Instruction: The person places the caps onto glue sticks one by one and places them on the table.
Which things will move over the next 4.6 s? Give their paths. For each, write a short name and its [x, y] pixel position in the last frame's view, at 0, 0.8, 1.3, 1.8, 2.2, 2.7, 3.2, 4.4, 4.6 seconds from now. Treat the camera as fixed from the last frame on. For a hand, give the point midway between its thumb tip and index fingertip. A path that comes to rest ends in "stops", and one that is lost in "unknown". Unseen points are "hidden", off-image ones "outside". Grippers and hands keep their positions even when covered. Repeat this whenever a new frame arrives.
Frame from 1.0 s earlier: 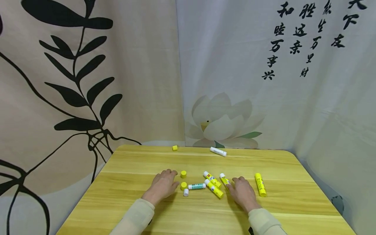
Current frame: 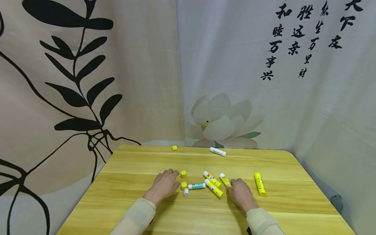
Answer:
yellow glue stick cap: [183, 185] [183, 185] [183, 185] [185, 185] [186, 185] [186, 185] [186, 185] [186, 180] [188, 178]
right hand: [227, 186] [229, 188] [229, 188] [229, 188] [229, 188] [228, 185] [229, 183] [222, 180] [221, 180]

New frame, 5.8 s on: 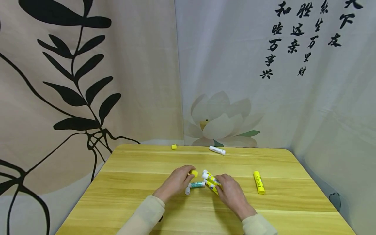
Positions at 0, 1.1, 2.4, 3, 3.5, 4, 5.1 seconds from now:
yellow glue stick: [212, 180] [210, 181] [206, 184] [204, 185] [205, 186] [205, 186] [208, 184]
yellow glue stick cap: [194, 173] [198, 176] [199, 181] [197, 182] [197, 184] [197, 183] [201, 180]
left hand: [193, 172] [197, 176] [198, 182] [196, 184] [197, 185] [196, 185] [189, 180]
right hand: [214, 182] [210, 183] [207, 186] [205, 187] [206, 189] [206, 189] [209, 187]

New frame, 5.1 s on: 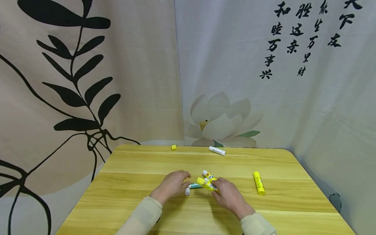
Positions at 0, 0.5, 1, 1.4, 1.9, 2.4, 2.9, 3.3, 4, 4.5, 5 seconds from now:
yellow glue stick: [207, 185] [210, 184] [214, 181] [219, 179] [226, 175] [236, 172] [245, 170] [252, 170] [264, 173] [268, 178] [267, 180]
yellow glue stick cap: [200, 181] [203, 178] [208, 176] [212, 173] [221, 170] [231, 166] [240, 164] [247, 163] [260, 166] [265, 171] [264, 173]
left hand: [188, 181] [182, 181] [180, 183] stops
right hand: [209, 188] [211, 187] [215, 185] [219, 183] [227, 180] [237, 176] [245, 175] [253, 173] [266, 178] [269, 186] [268, 187]

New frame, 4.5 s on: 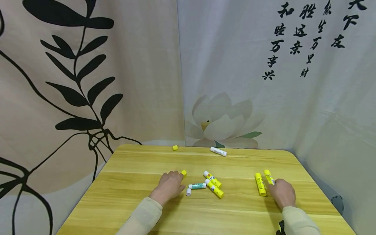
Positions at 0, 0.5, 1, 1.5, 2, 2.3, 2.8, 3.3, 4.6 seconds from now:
left hand: [180, 185] [181, 184] [181, 185] [181, 184] [181, 185] [181, 184] [180, 183] [180, 182] [175, 174]
right hand: [271, 187] [270, 189] [269, 190] [269, 189] [269, 186] [270, 186] [268, 185] [266, 180] [239, 178]

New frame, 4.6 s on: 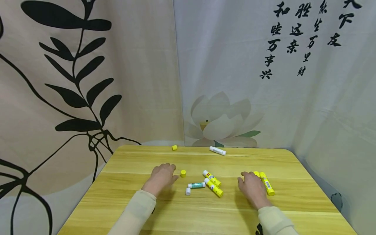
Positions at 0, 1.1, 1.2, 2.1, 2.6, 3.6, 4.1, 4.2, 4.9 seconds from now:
right hand: [238, 177] [216, 188] [215, 189] [213, 192] [213, 192] [215, 192] stops

